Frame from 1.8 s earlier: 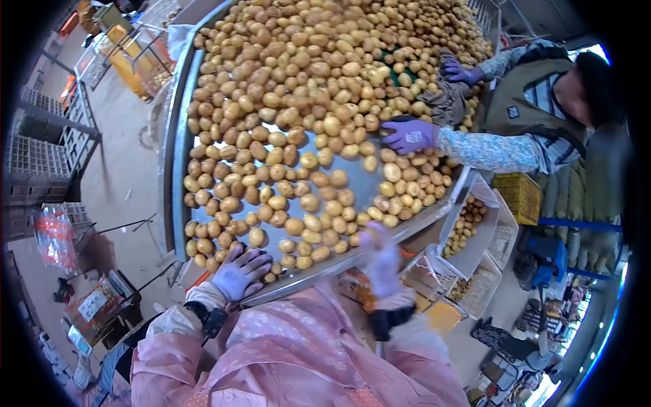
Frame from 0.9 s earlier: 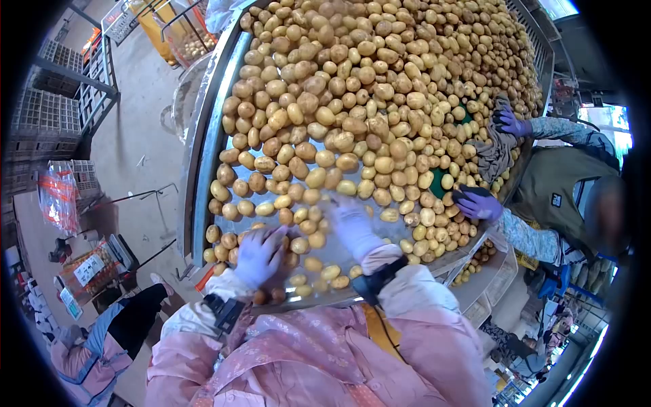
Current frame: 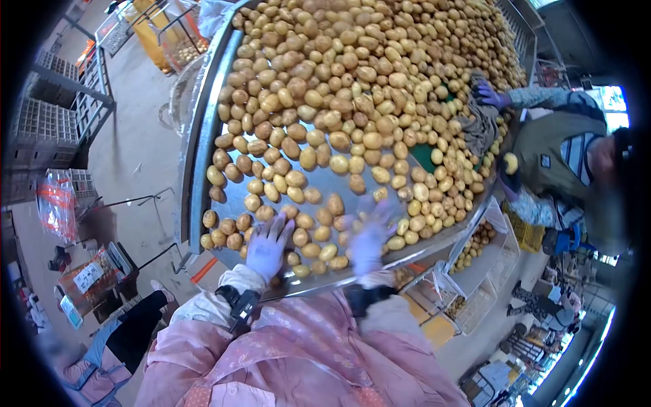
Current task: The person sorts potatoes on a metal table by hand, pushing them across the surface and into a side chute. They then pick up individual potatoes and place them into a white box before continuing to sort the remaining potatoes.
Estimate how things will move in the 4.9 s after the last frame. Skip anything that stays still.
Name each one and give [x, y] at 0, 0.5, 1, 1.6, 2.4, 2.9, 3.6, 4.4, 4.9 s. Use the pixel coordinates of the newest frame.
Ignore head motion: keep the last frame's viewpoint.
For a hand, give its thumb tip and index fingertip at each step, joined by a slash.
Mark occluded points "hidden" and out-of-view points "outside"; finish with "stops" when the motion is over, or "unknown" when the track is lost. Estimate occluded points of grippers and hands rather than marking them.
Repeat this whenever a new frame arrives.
left hand: [280, 249]/[290, 225] [236, 171]/[238, 149] [253, 205]/[255, 191] [297, 257]/[299, 249] [301, 268]/[311, 245] [241, 140]/[237, 124] [264, 274]/[271, 258] [276, 230]/[272, 204] [249, 272]/[252, 255]
right hand: [349, 227]/[363, 206] [296, 124]/[303, 98] [347, 259]/[348, 237] [402, 287]/[412, 273] [356, 231]/[378, 208] [312, 140]/[324, 110] [364, 245]/[365, 224] [422, 284]/[434, 269] [332, 235]/[329, 207]

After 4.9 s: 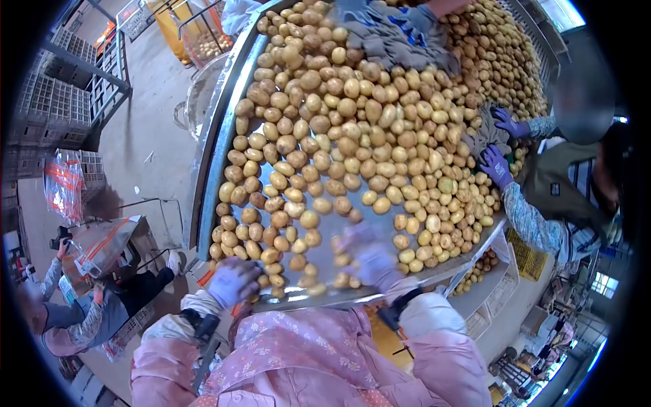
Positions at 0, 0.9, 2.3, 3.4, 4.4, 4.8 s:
left hand: [255, 286]/[259, 269] [326, 291]/[335, 272] [301, 215]/[307, 192] [268, 149]/[266, 133] [340, 283]/[357, 265] [457, 273]/[476, 257]
right hand: [340, 259]/[339, 231] [354, 290]/[353, 279] [362, 258]/[373, 241] [314, 145]/[326, 124] [388, 286]/[398, 273] [382, 290]/[388, 278]

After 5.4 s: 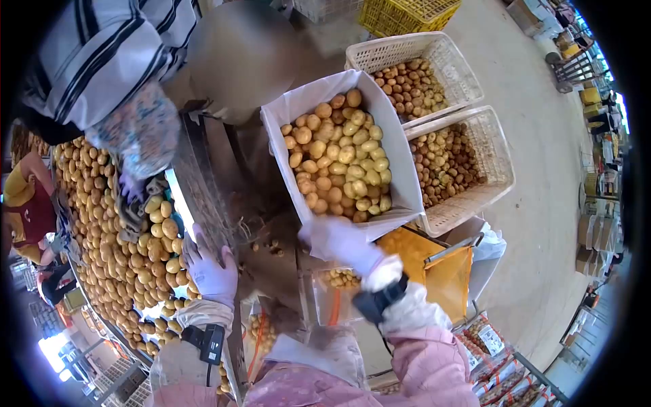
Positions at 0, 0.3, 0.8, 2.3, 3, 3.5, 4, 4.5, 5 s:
round yellow potato: [335, 209] [313, 200] [315, 202] [168, 393] [195, 369] hidden hidden hidden hidden
left hand: [222, 250]/[192, 226] [222, 251]/[193, 228] [222, 250]/[191, 225] [234, 377]/[225, 362] [234, 377]/[223, 362] [224, 394]/[217, 387] [201, 370]/[189, 361] [170, 374]/[161, 369] [213, 391]/[202, 384]
right hand: [300, 250]/[301, 246] [309, 196]/[319, 196] [316, 205]/[321, 194] [153, 377]/[172, 379] [180, 377]/[182, 371] [203, 358]/[197, 354] [212, 362]/[204, 358] [208, 363]/[197, 355] [210, 363]/[198, 351]

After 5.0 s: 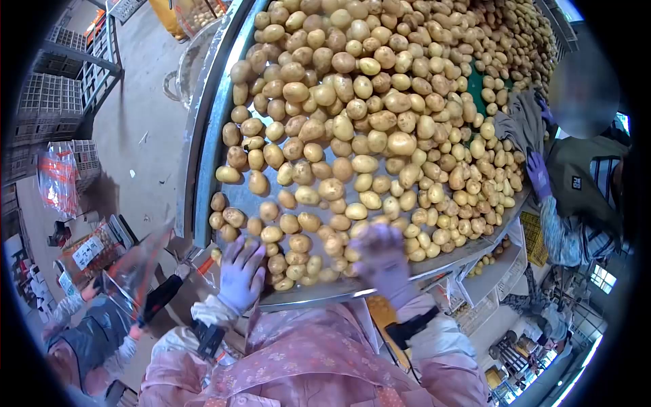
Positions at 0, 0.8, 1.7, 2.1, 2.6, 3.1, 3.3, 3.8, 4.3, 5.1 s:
small yellow potato: hidden hidden hidden hidden hidden hidden hidden hidden [354, 268] [400, 211]
left hand: [264, 271]/[266, 249] [296, 172]/[298, 141] [270, 250]/[280, 232] [323, 279]/[337, 264] [360, 312]/[372, 289] [292, 246]/[298, 224] [272, 280]/[282, 260] [278, 183]/[289, 157] [319, 289]/[326, 262] [276, 237]/[280, 220]
right hand: [353, 258]/[354, 231] [346, 240]/[341, 210] [377, 277]/[384, 258] [452, 299]/[452, 288] [386, 302]/[378, 288] [391, 236]/[411, 216] [333, 263]/[332, 235] [340, 226]/[342, 193] [354, 270]/[353, 260] [384, 207]/[383, 195]

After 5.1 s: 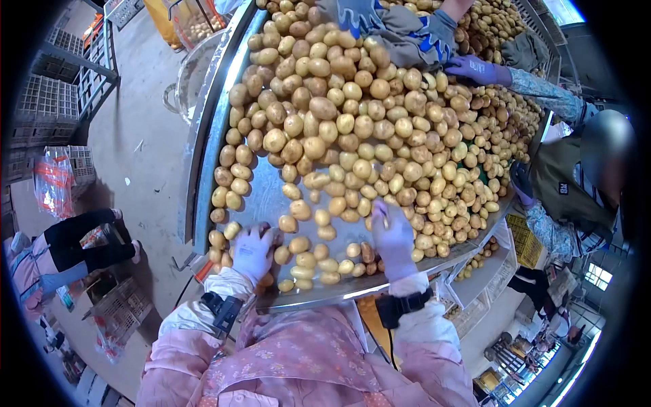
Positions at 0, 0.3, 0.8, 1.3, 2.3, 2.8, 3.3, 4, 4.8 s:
brownish potato: hidden hidden [249, 262] [363, 286] [400, 286] hidden hidden hidden hidden
yellow potato: hidden hidden hidden hidden hidden [362, 226] [494, 324] hidden hidden
left hand: [271, 244]/[274, 229] [270, 241]/[267, 228] [242, 240]/[243, 233] [358, 276]/[367, 270] [218, 207]/[220, 191] [281, 229]/[277, 215] [282, 275]/[288, 263] [249, 203]/[250, 178] [246, 255]/[250, 237]
right hand: [369, 216]/[368, 206] [299, 204]/[296, 186] [409, 308]/[420, 294] [436, 303]/[444, 286] [391, 284]/[396, 272] [348, 241]/[359, 223] [486, 315]/[498, 314] [332, 179]/[358, 145] [362, 205]/[380, 178]

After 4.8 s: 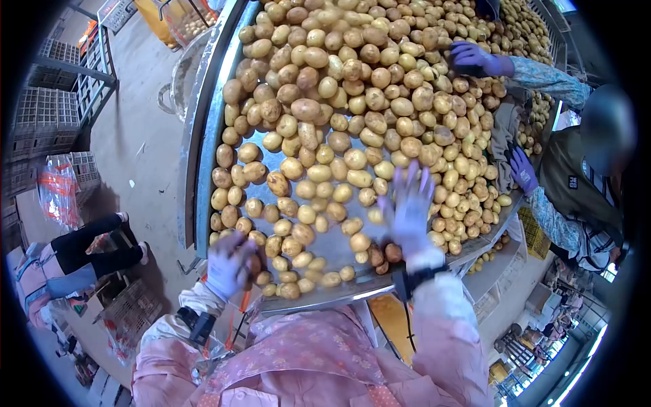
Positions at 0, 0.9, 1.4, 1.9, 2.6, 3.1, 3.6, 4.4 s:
left hand: [249, 258]/[253, 239] [262, 290]/[274, 276] [282, 279]/[290, 266] [298, 250]/[306, 234] [267, 248]/[265, 226] [377, 323]/[391, 305] [351, 267]/[365, 247] [278, 123]/[275, 100]
right hand: [370, 201]/[389, 171] [357, 255]/[365, 232] [397, 293]/[401, 284] [343, 245]/[358, 220] [378, 183]/[378, 171] [376, 303]/[376, 286] [440, 273]/[456, 262] [292, 140]/[286, 115]

